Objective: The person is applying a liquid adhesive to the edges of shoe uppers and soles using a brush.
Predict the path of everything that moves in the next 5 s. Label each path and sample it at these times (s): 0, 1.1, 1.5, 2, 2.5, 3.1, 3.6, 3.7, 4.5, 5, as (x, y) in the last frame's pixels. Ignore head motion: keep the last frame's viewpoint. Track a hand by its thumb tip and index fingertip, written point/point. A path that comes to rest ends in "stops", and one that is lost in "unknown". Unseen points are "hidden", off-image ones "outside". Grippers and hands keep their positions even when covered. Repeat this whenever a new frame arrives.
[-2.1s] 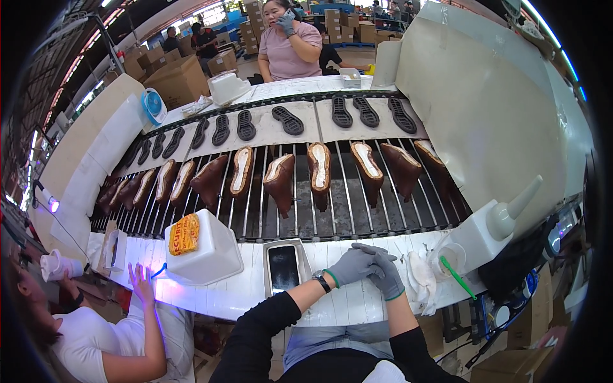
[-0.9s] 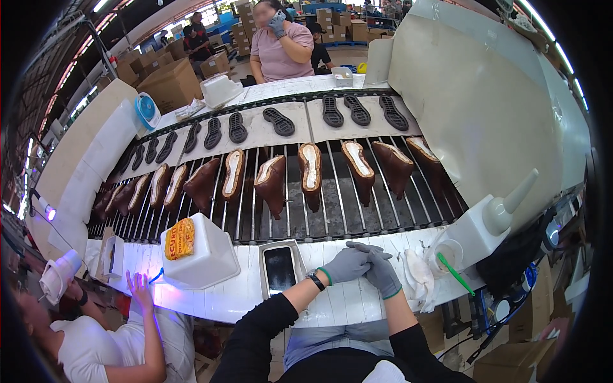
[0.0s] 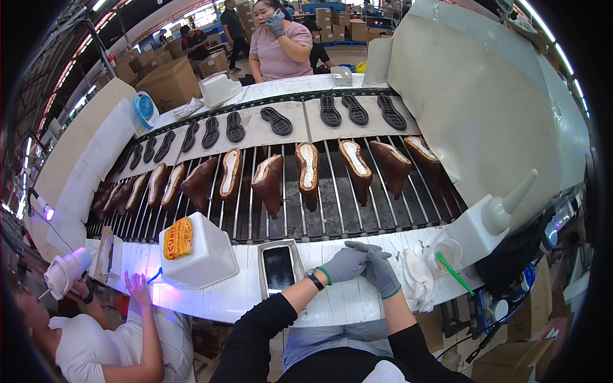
left hand: (364, 263)/(375, 257) (364, 263)/(377, 257) (363, 263)/(375, 257) (365, 262)/(377, 255) (364, 267)/(373, 260) (383, 290)/(387, 242) (386, 275)/(381, 254) (386, 278)/(381, 253) (378, 258)/(375, 258) (377, 260)/(376, 258)
right hand: (371, 248)/(350, 244) (370, 249)/(350, 244) (370, 249)/(350, 243) (370, 248)/(351, 243) (371, 249)/(351, 243) (376, 247)/(355, 241) (380, 244)/(354, 237) (381, 244)/(355, 235) (385, 238)/(355, 233) (383, 239)/(356, 235)

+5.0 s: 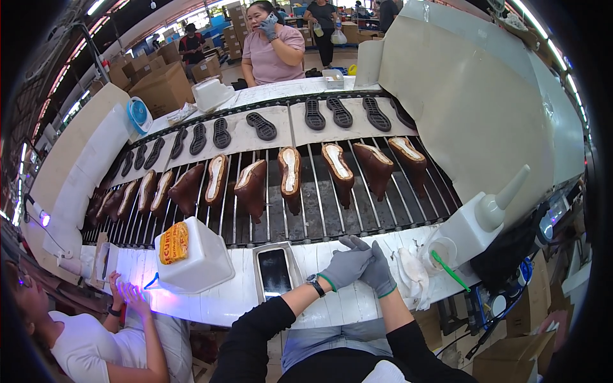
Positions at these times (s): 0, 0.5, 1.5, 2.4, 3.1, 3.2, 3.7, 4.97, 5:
left hand: (369, 261)/(369, 259) (364, 261)/(370, 255) (362, 267)/(370, 253) (377, 288)/(377, 248) (376, 284)/(371, 257) (377, 282)/(371, 257) (377, 277)/(371, 253) (371, 260)/(369, 257) (371, 260)/(369, 257)

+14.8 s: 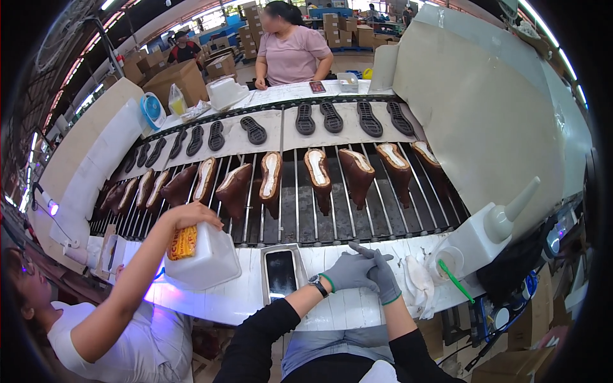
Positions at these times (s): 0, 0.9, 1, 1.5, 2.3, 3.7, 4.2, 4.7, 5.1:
left hand: (378, 291)/(388, 255) (381, 282)/(388, 255) (382, 278)/(389, 256) (381, 288)/(390, 256) (379, 288)/(388, 257) (372, 274)/(386, 257) (373, 276)/(386, 258) (372, 270)/(386, 257) (370, 268)/(383, 260)

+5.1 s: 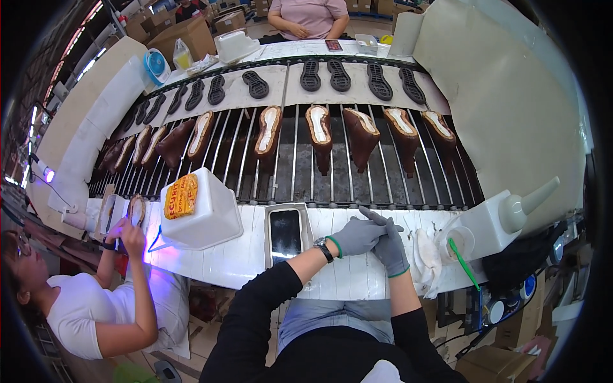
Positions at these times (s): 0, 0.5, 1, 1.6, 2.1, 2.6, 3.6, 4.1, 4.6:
brown shoe upper on last: (362, 134) (362, 134) (362, 134) (362, 134) (362, 134) (358, 131) (319, 238) (331, 271) (337, 278)
green brush: (465, 264) (465, 264) (465, 264) (465, 264) (465, 264) (465, 264) (460, 258) (457, 255) (453, 253)
left hand: (378, 236)/(392, 230) (379, 237)/(394, 229) (386, 269)/(403, 221) (385, 266)/(388, 229) (390, 254)/(386, 224) (390, 221)/(377, 187) (356, 244)/(345, 225) (336, 278)/(346, 258) (326, 266)/(348, 253)
right hand: (392, 215)/(362, 210) (395, 215)/(365, 210) (397, 216)/(369, 209) (397, 218)/(369, 206) (391, 212)/(376, 193) (354, 129)/(376, 132) (446, 234)/(452, 225) (461, 269)/(468, 263) (460, 267)/(462, 265)

